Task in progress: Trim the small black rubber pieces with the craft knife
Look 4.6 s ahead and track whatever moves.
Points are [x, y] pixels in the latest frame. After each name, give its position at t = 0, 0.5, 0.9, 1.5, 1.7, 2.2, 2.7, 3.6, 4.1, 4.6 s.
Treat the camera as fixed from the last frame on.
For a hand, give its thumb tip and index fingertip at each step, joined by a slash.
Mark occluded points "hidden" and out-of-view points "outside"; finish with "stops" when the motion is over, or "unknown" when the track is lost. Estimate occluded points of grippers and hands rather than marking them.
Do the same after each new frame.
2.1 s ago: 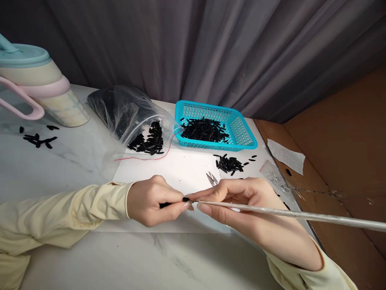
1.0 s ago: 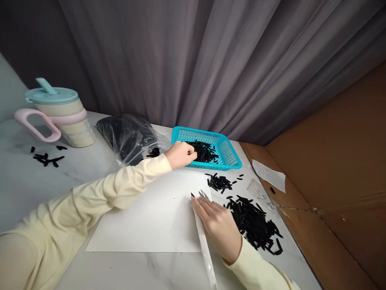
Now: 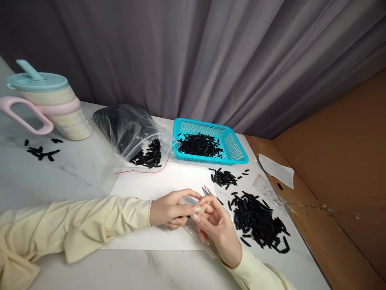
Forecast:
handful of black rubber pieces: hidden hidden hidden [181, 216] [181, 216] [181, 218] [180, 219] [179, 219] [179, 217] [175, 203]
small black rubber piece: hidden [197, 205] [197, 208] [196, 209] [196, 210] [197, 211] [197, 212] [198, 209] [195, 211] [192, 197]
left hand: [203, 205]/[202, 204] [198, 199]/[188, 216] [199, 203]/[185, 220] [197, 201]/[183, 221] [197, 202]/[182, 222] [198, 202]/[183, 222] [198, 203]/[183, 223] [197, 202]/[186, 223] [196, 203]/[184, 223] [194, 191]/[177, 211]
right hand: [194, 212]/[199, 210] [201, 201]/[201, 203] [202, 196]/[199, 206] [199, 200]/[199, 222] [199, 201]/[201, 224] [201, 207]/[201, 227] [203, 211]/[201, 228] [204, 213]/[197, 212] [203, 212]/[196, 215] [181, 224]/[176, 221]

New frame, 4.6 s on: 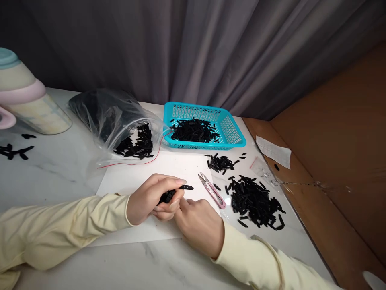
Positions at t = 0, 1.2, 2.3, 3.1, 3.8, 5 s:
white-wrapped craft knife: hidden [233, 203] [224, 210] [191, 218] [196, 217] [239, 177]
small black rubber piece: [186, 187] [183, 187] [180, 181] [179, 180] [180, 179] [184, 185]
left hand: [188, 181]/[170, 203] [184, 181]/[173, 199] [178, 176]/[177, 196] [178, 175]/[176, 192] [179, 175]/[175, 191] [183, 181]/[174, 199]
right hand: [178, 213]/[174, 210] [201, 204]/[202, 208] [188, 189]/[195, 202] [186, 195]/[177, 194] [186, 191]/[179, 190] [193, 184]/[208, 194]

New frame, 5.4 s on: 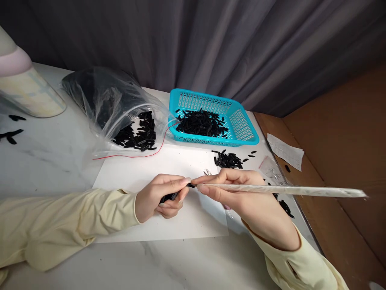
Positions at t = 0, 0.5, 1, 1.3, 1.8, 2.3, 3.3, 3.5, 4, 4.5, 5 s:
white-wrapped craft knife: [274, 189] [285, 207] [290, 199] [289, 194] [287, 190] [287, 190] [294, 183] [294, 184] [287, 175] [287, 138] [213, 230]
handful of black rubber pieces: [169, 197] [169, 201] [168, 206] [168, 201] [168, 200] [168, 200] [169, 200] [169, 200] [169, 194] [171, 181] [177, 196]
small black rubber piece: [191, 185] [192, 191] [195, 198] [194, 195] [194, 194] [194, 196] [198, 203] [198, 203] [201, 193] hidden hidden
left hand: [188, 179]/[178, 200] [191, 185]/[180, 206] [192, 190]/[180, 213] [191, 187]/[178, 208] [191, 186]/[175, 207] [191, 190]/[177, 209] [193, 208]/[190, 220] [193, 207]/[189, 221] [189, 202]/[193, 209] [188, 174]/[186, 183] [194, 175]/[203, 174]
right hand: [199, 189]/[212, 197] [201, 195]/[217, 209] [207, 195]/[235, 213] [207, 194]/[233, 211] [205, 190]/[228, 206] [206, 192]/[235, 207] [213, 201]/[226, 211] [212, 201]/[224, 210] [216, 190]/[232, 200] [219, 132]/[219, 139] [196, 194]/[188, 190]

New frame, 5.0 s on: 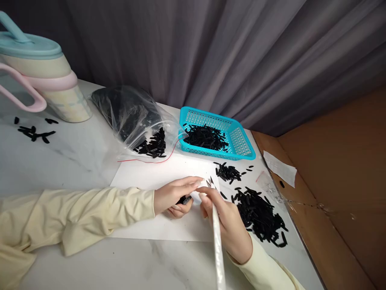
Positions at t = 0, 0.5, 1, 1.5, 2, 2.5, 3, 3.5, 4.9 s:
white-wrapped craft knife: [217, 230] [206, 228] [213, 239] [217, 234] [276, 217] [266, 224] [267, 245] [267, 245] [274, 228]
handful of black rubber pieces: [184, 200] [183, 210] [184, 215] [183, 212] [182, 205] [181, 199] [181, 200] [181, 200] hidden
small black rubber piece: hidden hidden hidden [202, 208] [201, 205] [199, 203] [198, 203] [198, 204] [199, 196]
left hand: [200, 182]/[206, 182] [207, 192]/[208, 190] [208, 197]/[210, 205] [205, 197]/[194, 214] [202, 198]/[191, 213] [199, 197]/[190, 211] [198, 197]/[189, 211] [198, 196]/[187, 211] [198, 189]/[191, 204]
right hand: [202, 197]/[195, 194] [193, 213]/[190, 212] [196, 213]/[199, 217] [204, 212]/[201, 211] [230, 190]/[214, 198] [213, 209]/[216, 212] [209, 212]/[214, 222] [208, 212]/[213, 223] [213, 208]/[221, 217]

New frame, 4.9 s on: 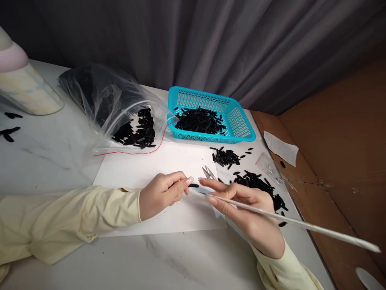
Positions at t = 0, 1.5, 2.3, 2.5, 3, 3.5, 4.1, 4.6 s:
white-wrapped craft knife: [277, 217] [249, 225] [262, 187] [264, 191] [264, 190] [266, 192] [333, 223] [268, 233]
handful of black rubber pieces: hidden [172, 193] [174, 189] [174, 189] [174, 188] [174, 188] [186, 182] [183, 191]
small black rubber piece: [193, 185] [200, 195] [198, 195] [198, 195] [198, 194] [198, 195] [208, 189] hidden
left hand: [191, 179]/[185, 194] [193, 190]/[192, 202] [196, 188]/[191, 201] [196, 188]/[192, 201] [196, 188]/[192, 200] [196, 187]/[192, 200] [208, 184]/[202, 194] [262, 189]/[253, 191]
right hand: [208, 197]/[217, 207] [205, 187]/[204, 207] [213, 191]/[216, 194] [211, 194]/[215, 198] [211, 193]/[213, 199] [213, 193]/[216, 200] [255, 198]/[254, 207] unknown

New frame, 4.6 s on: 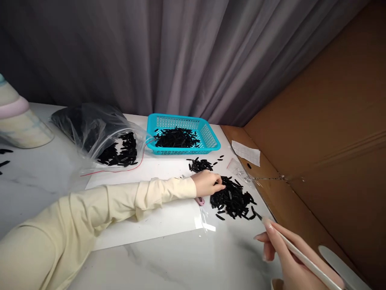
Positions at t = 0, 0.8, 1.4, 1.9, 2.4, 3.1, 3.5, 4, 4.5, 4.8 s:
white-wrapped craft knife: [211, 209] [175, 233] [182, 222] [194, 216] [190, 219] [186, 219] [186, 220] [182, 218] [181, 219] [178, 219]
handful of black rubber pieces: [159, 195] [152, 209] [151, 207] [151, 207] [150, 206] [145, 205] stops
left hand: [226, 186]/[220, 189] [176, 176]/[179, 209] [170, 187]/[176, 198] [168, 188]/[163, 198] [168, 190]/[155, 207] [167, 188]/[148, 207] [165, 189]/[149, 208] [163, 189]/[152, 202] stops

